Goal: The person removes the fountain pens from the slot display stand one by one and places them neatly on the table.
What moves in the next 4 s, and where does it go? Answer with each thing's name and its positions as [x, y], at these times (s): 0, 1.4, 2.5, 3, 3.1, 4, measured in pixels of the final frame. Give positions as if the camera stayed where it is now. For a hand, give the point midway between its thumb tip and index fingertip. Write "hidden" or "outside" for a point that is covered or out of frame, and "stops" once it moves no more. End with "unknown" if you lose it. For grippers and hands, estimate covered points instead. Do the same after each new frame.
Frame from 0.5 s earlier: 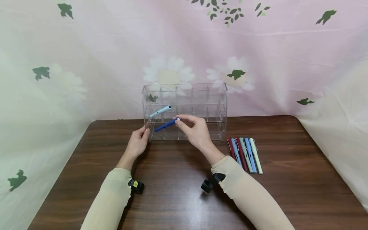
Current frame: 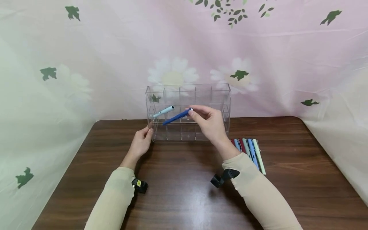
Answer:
dark blue fountain pen: [177, 118] [196, 122] [209, 123] [221, 126] [224, 126] [243, 137]
right hand: [192, 110] [210, 111] [219, 110] [230, 112] [232, 113] [250, 119]

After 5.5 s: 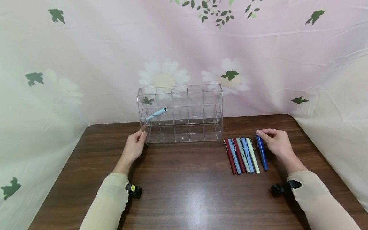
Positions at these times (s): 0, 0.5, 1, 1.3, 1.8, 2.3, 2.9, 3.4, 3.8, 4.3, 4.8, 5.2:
right hand: [263, 132] [259, 135] [258, 137] [258, 138] [263, 134] [254, 124] [239, 116] [229, 111] [221, 108] [205, 106] [192, 105] [181, 107]

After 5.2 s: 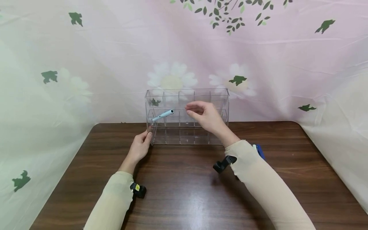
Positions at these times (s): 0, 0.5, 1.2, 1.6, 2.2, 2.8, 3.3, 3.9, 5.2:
pale blue fountain pen: [163, 115] [163, 115] [162, 115] [162, 115] [166, 110] [171, 106] [178, 111] [190, 118] [215, 121]
right hand: [188, 109] [176, 111] [171, 111] [171, 111] [176, 103] [182, 98] [189, 98] [196, 102] [223, 104]

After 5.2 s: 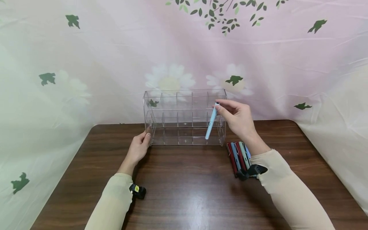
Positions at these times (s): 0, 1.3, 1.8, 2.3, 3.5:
pale blue fountain pen: [212, 121] [243, 133] [259, 141] [268, 150] [267, 161]
right hand: [220, 104] [249, 114] [258, 121] [266, 130] [267, 142]

